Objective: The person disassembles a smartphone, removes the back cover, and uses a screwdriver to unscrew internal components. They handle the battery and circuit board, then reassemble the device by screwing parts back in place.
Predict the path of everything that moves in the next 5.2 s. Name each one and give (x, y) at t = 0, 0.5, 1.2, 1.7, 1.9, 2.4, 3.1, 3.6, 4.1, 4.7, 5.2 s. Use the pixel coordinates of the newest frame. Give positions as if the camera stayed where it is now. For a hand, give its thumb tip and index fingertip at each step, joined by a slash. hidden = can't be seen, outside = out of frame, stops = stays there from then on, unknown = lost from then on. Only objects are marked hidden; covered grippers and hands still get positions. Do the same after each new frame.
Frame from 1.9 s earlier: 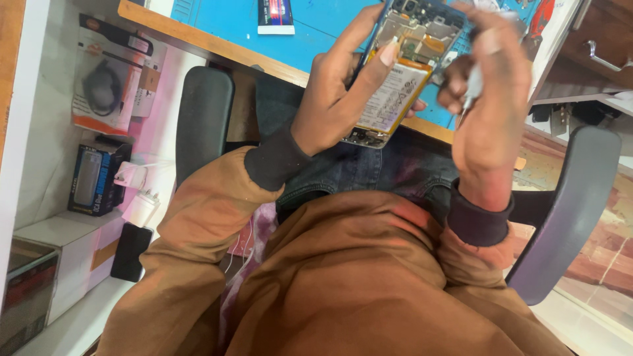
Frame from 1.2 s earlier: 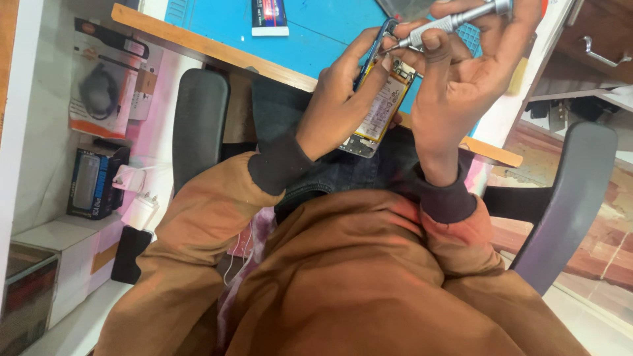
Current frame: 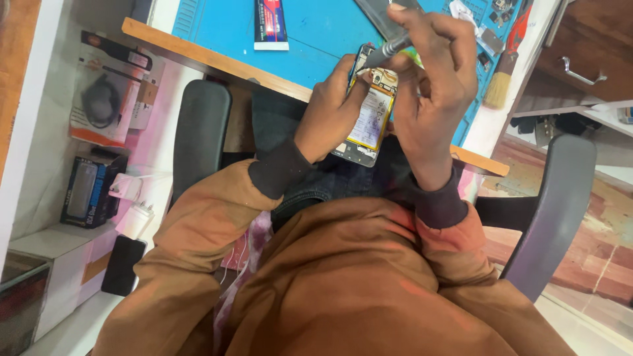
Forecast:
blue smartphone with exposed battery: (368, 107) (370, 108) (370, 111) (368, 112) (368, 112) (366, 108) (376, 65) (367, 53) (364, 53) (365, 59) (361, 65)
silver precision screwdriver: (388, 49) (388, 47) (382, 47) (386, 47) (381, 51) (406, 32) (437, 50) (460, 64) stops
left hand: (368, 76)/(368, 64) (367, 80)/(365, 65) (374, 91)/(368, 67) (375, 90)/(366, 75) (376, 87)/(363, 68) (377, 85)/(372, 56) (405, 110)/outside (407, 114)/outside (387, 96)/outside (379, 91)/outside (357, 89)/(364, 19)
right hand: (393, 50)/(400, 14) (405, 38)/(398, 5) (379, 55)/(386, 16) (381, 51)/(396, 6) (388, 59)/(387, 15) (392, 50)/(438, 3) (414, 59)/(407, 41) (401, 66)/(380, 49) (397, 67)/(374, 50) (389, 82)/(393, 43) (365, 101)/(370, 50)

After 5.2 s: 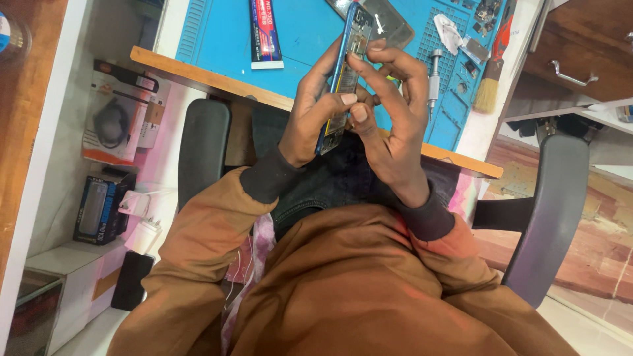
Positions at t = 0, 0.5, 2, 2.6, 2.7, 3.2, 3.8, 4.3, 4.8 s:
blue smartphone with exposed battery: (346, 77) (348, 80) (360, 100) (359, 101) (359, 101) (362, 102) (361, 102) (357, 96) (312, 67)
left hand: (345, 99)/(348, 34) (346, 104)/(352, 35) (331, 111)/(374, 82) (334, 114)/(375, 83) (333, 113)/(375, 82) (334, 113)/(374, 79) (337, 116)/(377, 88) (333, 104)/(383, 72) (301, 52)/(333, 21)
right hand: (350, 110)/(353, 64) (355, 110)/(362, 67) (370, 139)/(364, 88) (372, 134)/(367, 80) (372, 134)/(369, 80) (375, 137)/(371, 80) (375, 133)/(369, 79) (441, 73)/(448, 49) (432, 86)/(442, 74)

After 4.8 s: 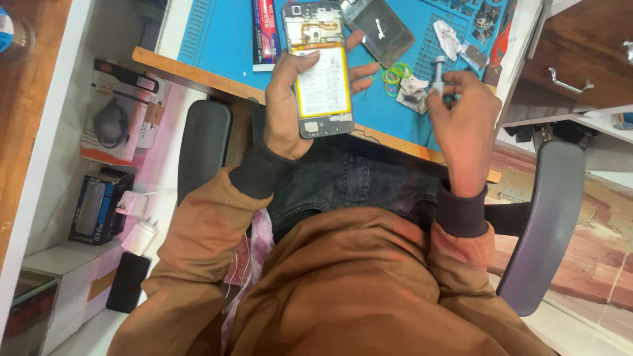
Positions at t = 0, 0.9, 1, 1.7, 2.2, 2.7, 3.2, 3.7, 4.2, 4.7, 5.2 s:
blue smartphone with exposed battery: (318, 69) (326, 74) (322, 76) (335, 80) (332, 83) (342, 77) (354, 85) (342, 88) (346, 91) (352, 99) (354, 101)
silver precision screwdriver: (438, 81) hidden hidden (452, 103) hidden hidden hidden hidden hidden hidden hidden
small metal bracket: (380, 29) (380, 29) (380, 29) hidden hidden hidden hidden (403, 81) (397, 69) (380, 84) (370, 87)
left hand: (308, 54)/(340, 23) (337, 73)/(336, 30) (333, 69)/(333, 34) (345, 77)/(349, 37) (344, 80)/(346, 40) (388, 100)/outside (366, 108)/(348, 19) (340, 81)/(367, 54) (345, 85)/(371, 67) (362, 92)/(379, 64) (367, 94)/(380, 56)
right hand: (437, 90)/(448, 78) (438, 78)/(451, 66) (429, 64)/(438, 49) (391, 25)/(401, 24) (385, 16)/(392, 11) (385, 4)/(397, 4) (407, 17)/(401, 26) (405, 67)/(397, 63) (399, 75)/(398, 54) (388, 84)/(390, 72) (384, 93)/(383, 77)

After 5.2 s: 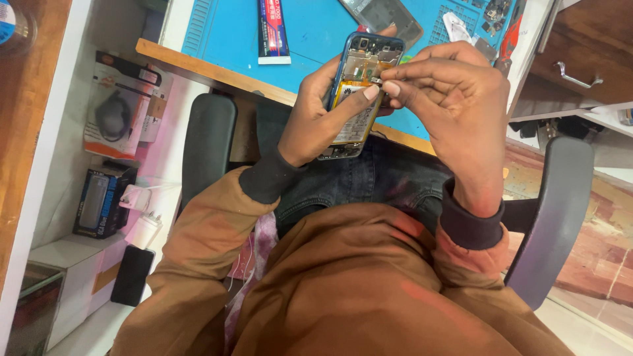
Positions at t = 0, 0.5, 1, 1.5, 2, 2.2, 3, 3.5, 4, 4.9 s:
left hand: (374, 88)/(387, 49) (370, 88)/(381, 54) (360, 72)/(359, 31) (360, 75)/(353, 28) (364, 76)/(354, 34) (362, 74)/(351, 34) (363, 78)/(353, 32) (367, 89)/(366, 38) (373, 83)/(361, 41) (373, 74)/(358, 42)
right hand: (392, 87)/(391, 71) (387, 79)/(396, 58) (379, 76)/(390, 54) (393, 74)/(398, 50) (390, 81)/(404, 60) (388, 82)/(394, 73) (385, 82)/(403, 48) (394, 80)/(396, 67) (397, 80)/(397, 63) (391, 78)/(393, 61)

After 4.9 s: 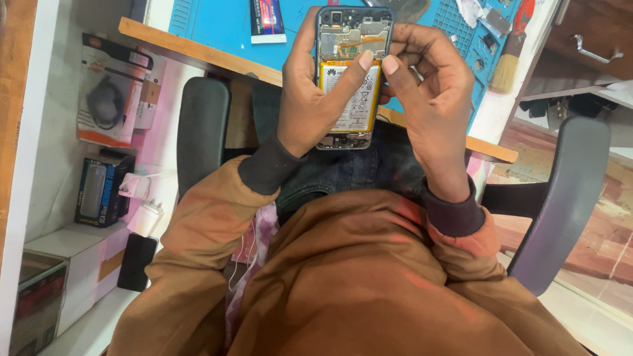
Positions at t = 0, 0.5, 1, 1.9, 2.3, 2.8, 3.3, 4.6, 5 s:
blue smartphone with exposed battery: (351, 78) (345, 79) (327, 70) (328, 75) stops
silver precision screwdriver: hidden (451, 59) (507, 5) (443, 7) (414, 27) (415, 28) (415, 29) (419, 32) (423, 31)
small metal bracket: (375, 57) (365, 53) (349, 41) (350, 45) (350, 49) stops
left hand: (368, 56)/(352, 21) (351, 47)/(350, 9) (342, 39)/(332, 12) (342, 44)/(333, 20) (343, 45)/(333, 24) (347, 47)/(335, 24) (347, 49)/(334, 23) stops
right hand: (388, 60)/(391, 41) (449, 73)/(466, 55) (484, 19)/outside (444, 14)/outside (405, 36)/outside (408, 35)/outside (407, 36)/outside (407, 35)/outside (403, 34)/outside

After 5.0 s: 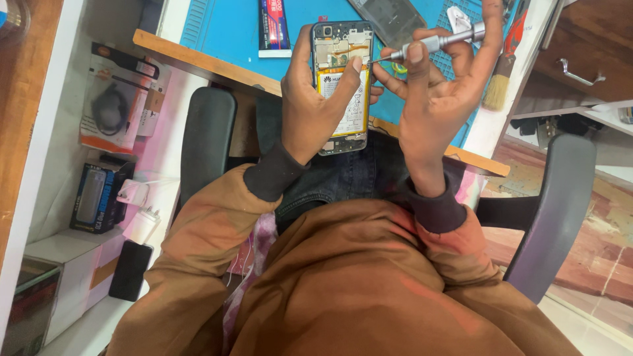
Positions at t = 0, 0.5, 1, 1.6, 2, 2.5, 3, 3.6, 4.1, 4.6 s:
silver precision screwdriver: (432, 44) (418, 54) (422, 51) (424, 50) (422, 50) (422, 46) (429, 47) (414, 58) (416, 65) (415, 64)
left hand: (360, 62)/(345, 34) (355, 59)/(337, 25) (352, 58)/(334, 25) (361, 62)/(344, 30) (363, 62)/(348, 36) (361, 61)/(345, 28) (360, 62)/(344, 31) (354, 61)/(339, 28) (354, 59)/(337, 31) (359, 65)/(345, 37)
right hand: (413, 47)/(490, 10) (399, 57)/(462, 20) (402, 59)/(478, 23) (423, 44)/(451, 14) (422, 44)/(450, 16) (415, 43)/(455, 14) (407, 47)/(477, 13) (407, 58)/(451, 11) (404, 68)/(397, 24) (389, 68)/(461, 28)

